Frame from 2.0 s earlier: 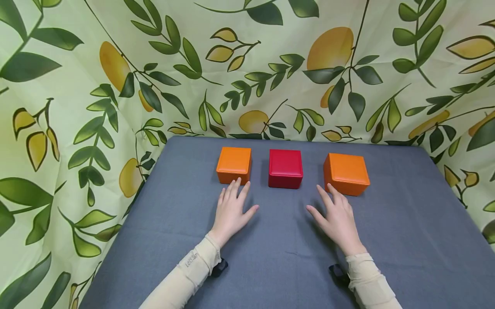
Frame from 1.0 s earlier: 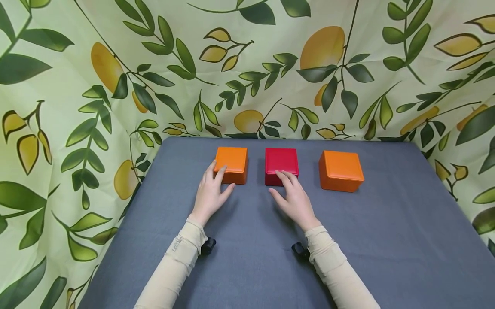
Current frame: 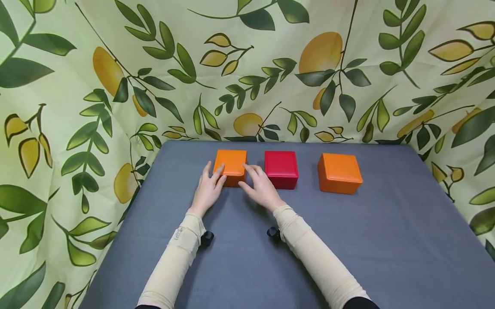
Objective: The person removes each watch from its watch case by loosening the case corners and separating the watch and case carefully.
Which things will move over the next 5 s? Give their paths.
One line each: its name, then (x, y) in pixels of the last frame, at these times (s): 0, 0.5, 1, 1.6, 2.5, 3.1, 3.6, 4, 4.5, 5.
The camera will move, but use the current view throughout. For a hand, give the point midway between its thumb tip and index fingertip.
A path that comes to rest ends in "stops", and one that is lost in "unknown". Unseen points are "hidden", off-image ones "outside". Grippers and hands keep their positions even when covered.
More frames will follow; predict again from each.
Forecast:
right hand: (243, 174) (240, 178) (238, 172) (236, 169) (236, 169) (234, 174) (234, 171) (236, 158) (241, 154) (241, 154)

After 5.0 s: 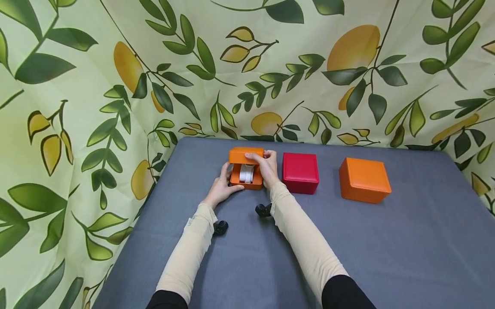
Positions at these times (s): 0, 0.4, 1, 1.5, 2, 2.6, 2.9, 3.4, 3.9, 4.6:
right hand: (259, 155) (258, 155) (258, 162) (262, 166) (261, 171) (261, 165) (262, 165) (261, 166) (261, 167) (256, 168)

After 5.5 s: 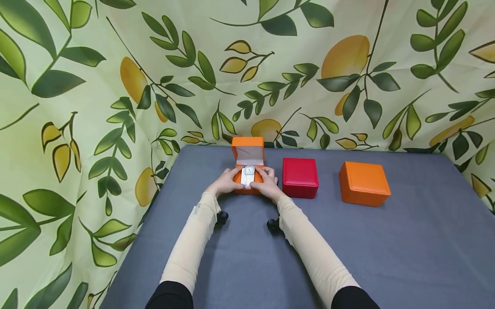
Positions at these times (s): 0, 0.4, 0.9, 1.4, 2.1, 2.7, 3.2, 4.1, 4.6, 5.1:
white wristwatch: (249, 173) (248, 174) (248, 175) (248, 177) (248, 177) (257, 186) (261, 198) (267, 199) stops
white watch cushion: (247, 177) (247, 176) (246, 176) (246, 176) (246, 172) (255, 184) (259, 197) stops
left hand: (246, 176) (246, 176) (246, 176) (245, 176) (244, 172) (255, 184) (259, 197) (263, 199) stops
right hand: (255, 176) (255, 176) (254, 176) (254, 177) (254, 173) (264, 183) (269, 196) stops

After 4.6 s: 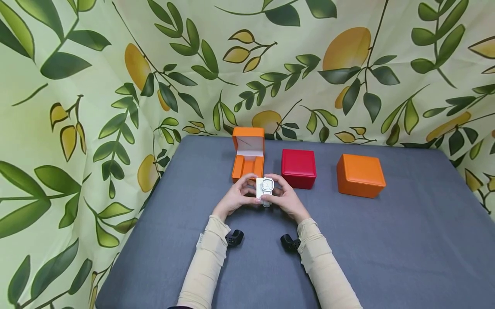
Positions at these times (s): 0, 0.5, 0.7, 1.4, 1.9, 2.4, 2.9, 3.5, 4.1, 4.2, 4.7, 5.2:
white watch cushion: (262, 190) (260, 189) (259, 189) (261, 190) (257, 188) (250, 175) (251, 166) (250, 164) (250, 165) stops
left hand: (262, 191) (260, 190) (259, 190) (258, 189) (255, 187) (247, 174) (248, 164) (248, 161) (249, 161) (248, 162) (247, 165) (249, 167)

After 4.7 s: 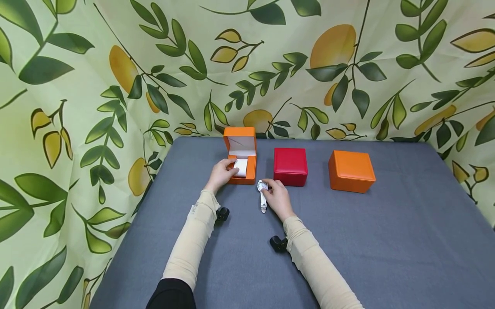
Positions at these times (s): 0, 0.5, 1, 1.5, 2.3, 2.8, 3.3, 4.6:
left hand: (239, 164) (241, 167) (240, 167) (243, 166) (275, 161) (285, 167) (286, 168) (283, 172)
right hand: (264, 186) (264, 185) (262, 186) (265, 184) (295, 165) (300, 167) stops

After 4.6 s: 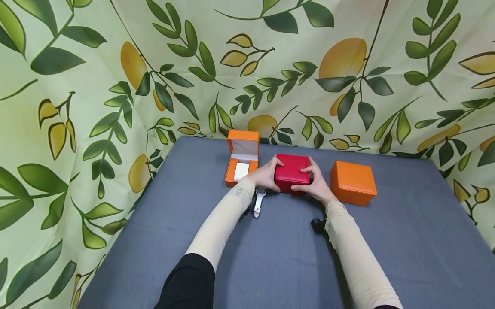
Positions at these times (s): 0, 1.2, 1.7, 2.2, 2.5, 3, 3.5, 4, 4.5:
right hand: (301, 178) (301, 178) (302, 176) (304, 177) (304, 178) (304, 179) (303, 177) (304, 171) (309, 156)

